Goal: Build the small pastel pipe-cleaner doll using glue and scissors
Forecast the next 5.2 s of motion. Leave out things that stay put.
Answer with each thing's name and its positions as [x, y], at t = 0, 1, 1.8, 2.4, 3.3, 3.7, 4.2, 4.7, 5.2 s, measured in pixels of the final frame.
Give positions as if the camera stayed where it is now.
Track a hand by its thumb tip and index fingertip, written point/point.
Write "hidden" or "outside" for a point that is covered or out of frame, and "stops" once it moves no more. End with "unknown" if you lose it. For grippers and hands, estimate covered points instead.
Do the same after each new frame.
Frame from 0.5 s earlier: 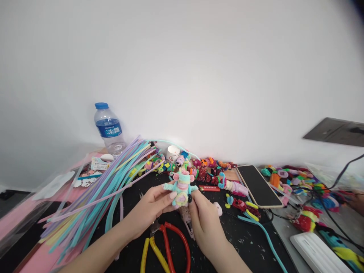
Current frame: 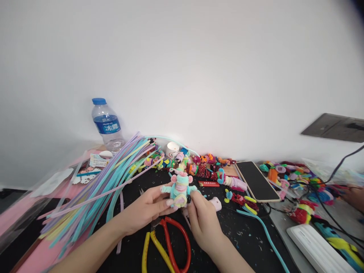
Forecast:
pastel pipe-cleaner doll: [180, 190] [180, 193] [178, 190] [164, 171] [177, 187] [182, 196] stops
pink hot glue gun: [214, 205] [214, 205] [214, 205] [192, 210] [215, 217] [207, 219] [210, 213] [213, 208] [223, 207]
left hand: [174, 201]/[181, 185] [172, 198]/[180, 186] [172, 193]/[177, 184] [158, 176]/[159, 168] [174, 193]/[174, 182] [179, 205]/[182, 192] [178, 206]/[183, 192] [176, 203]/[180, 189] [175, 204]/[180, 188]
right hand: [189, 203]/[186, 211] [196, 202]/[193, 212] [189, 207]/[187, 217] [211, 209]/[198, 191] [206, 211]/[203, 203] [201, 213]/[193, 205] unknown

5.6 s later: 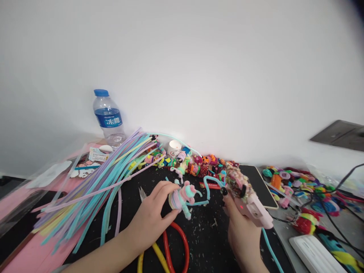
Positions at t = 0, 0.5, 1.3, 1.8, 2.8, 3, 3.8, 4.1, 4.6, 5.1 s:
pastel pipe-cleaner doll: [182, 197] [175, 185] [177, 190] [176, 189] [175, 183] [176, 188] [178, 187] [176, 186] [164, 171] [165, 174]
pink hot glue gun: [247, 199] [229, 206] [208, 210] [207, 210] [206, 209] [208, 210] [209, 210] [207, 209] [216, 203] [228, 183]
left hand: [173, 206]/[181, 191] [169, 196]/[170, 188] [170, 200]/[177, 198] [168, 198]/[176, 197] [168, 195]/[169, 189] [168, 196]/[172, 193] [167, 198]/[176, 200] [166, 194]/[171, 197] [158, 177]/[154, 171] [158, 176]/[161, 172]
right hand: [225, 194]/[229, 186] [216, 207]/[211, 197] [201, 215]/[206, 223] [200, 215]/[208, 223] [201, 215]/[213, 225] [201, 216]/[214, 226] [201, 215]/[215, 226] [200, 215]/[213, 226] [210, 207]/[208, 203] [232, 195]/[234, 183]

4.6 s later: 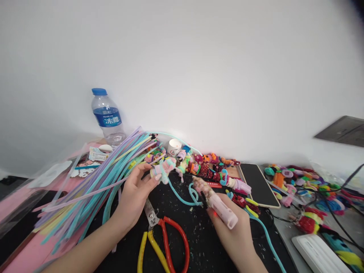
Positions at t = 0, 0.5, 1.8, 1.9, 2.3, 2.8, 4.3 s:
pastel pipe-cleaner doll: [163, 170] [164, 173] [177, 187] [178, 192] [184, 205] [184, 212] [186, 213]
pink hot glue gun: [216, 202] [229, 182] [225, 190] stops
short teal pipe-cleaner piece: [191, 187] [191, 187] [204, 180] [207, 179] [209, 184] [204, 183] [184, 193]
left hand: [158, 176]/[153, 170] [157, 175]/[161, 171] [177, 198]/[171, 180] [177, 202]/[172, 184] [171, 209]/[180, 198] [170, 214]/[184, 206] [176, 219]/[178, 196]
right hand: [211, 206]/[208, 202] [233, 194]/[235, 181] [216, 187]/[214, 187] [219, 186]/[219, 186] [221, 186]/[220, 184] [219, 190]/[217, 187] [203, 201]/[198, 201]

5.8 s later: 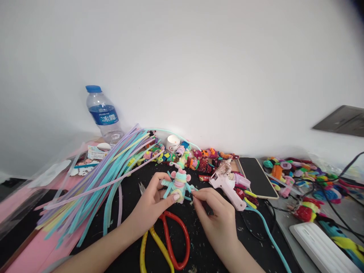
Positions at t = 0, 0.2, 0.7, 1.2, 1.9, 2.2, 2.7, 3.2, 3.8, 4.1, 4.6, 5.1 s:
pastel pipe-cleaner doll: [179, 187] [179, 187] [184, 205] [185, 204] [183, 199] [182, 195] [179, 191] [178, 187] [180, 189] stops
short teal pipe-cleaner piece: [179, 187] [179, 190] [186, 197] [185, 195] [180, 192] [178, 192] [178, 191] [179, 187] [181, 188] stops
left hand: [178, 193]/[171, 182] [177, 196]/[173, 183] [166, 208]/[178, 196] [168, 212]/[175, 217] [170, 204]/[175, 216] [167, 202]/[176, 200] [176, 201]/[172, 191] [178, 193]/[168, 188] [179, 196]/[170, 191] [179, 196]/[170, 190] [178, 195]/[170, 189] [178, 199]/[170, 192]
right hand: [198, 197]/[191, 198] [199, 195]/[192, 197] [199, 201]/[193, 199] [198, 205]/[193, 201] [197, 204]/[189, 202] [197, 204]/[190, 204] [193, 205]/[187, 204] [191, 206]/[184, 204] [190, 203]/[188, 211] [192, 206]/[188, 212] [195, 202]/[187, 193] [197, 201]/[189, 200]

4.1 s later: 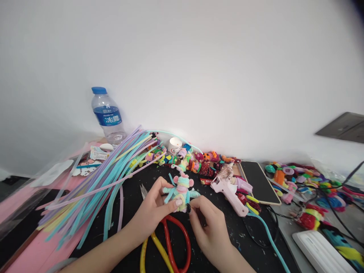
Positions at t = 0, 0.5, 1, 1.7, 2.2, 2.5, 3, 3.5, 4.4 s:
pastel pipe-cleaner doll: [182, 193] [181, 192] [183, 193] [185, 197] [178, 185] [172, 180] [172, 179] [173, 179] [179, 186]
pink hot glue gun: [227, 187] [227, 187] [227, 187] [227, 187] [227, 187] [225, 184] [233, 180] [240, 192] [217, 210]
short teal pipe-cleaner piece: [183, 192] [183, 192] [184, 192] [187, 197] [179, 186] [174, 180] [174, 179] [175, 180] [180, 187]
left hand: [182, 199]/[172, 194] [181, 198]/[172, 192] [181, 202]/[173, 195] [183, 205]/[174, 197] [177, 194]/[167, 188] [172, 188]/[164, 182] [172, 186]/[164, 181] [173, 187]/[165, 183] [177, 195]/[169, 188]
right hand: [194, 210]/[190, 216] [197, 206]/[190, 197] [199, 205]/[191, 204] [203, 196]/[205, 200] [213, 191]/[212, 185] [228, 193]/[234, 177] [231, 192]/[240, 177] [227, 202]/[223, 195] [208, 218]/[217, 227]

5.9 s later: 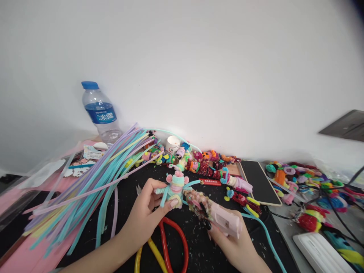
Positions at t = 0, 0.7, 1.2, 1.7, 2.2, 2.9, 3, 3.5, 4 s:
pastel pipe-cleaner doll: [176, 189] [167, 178] [187, 206] [183, 199] [182, 197] [184, 199] [184, 199] [185, 203] [185, 204]
pink hot glue gun: [216, 215] [203, 200] [207, 204] stops
short teal pipe-cleaner piece: [177, 190] [169, 179] [188, 206] [184, 201] [184, 199] [185, 201] [185, 201] [186, 204] [186, 205]
left hand: [173, 199]/[166, 191] [167, 187]/[158, 182] [180, 218]/[179, 208] [178, 207]/[173, 201] [180, 206]/[172, 200] [179, 206]/[170, 200] [179, 206]/[170, 200] [180, 211]/[172, 203] [181, 211]/[172, 205]
right hand: [207, 223]/[216, 233] [211, 211]/[206, 190] [212, 213]/[206, 211] [199, 219]/[192, 219] [197, 220]/[189, 218] [191, 217]/[190, 230] [192, 218]/[191, 230] stops

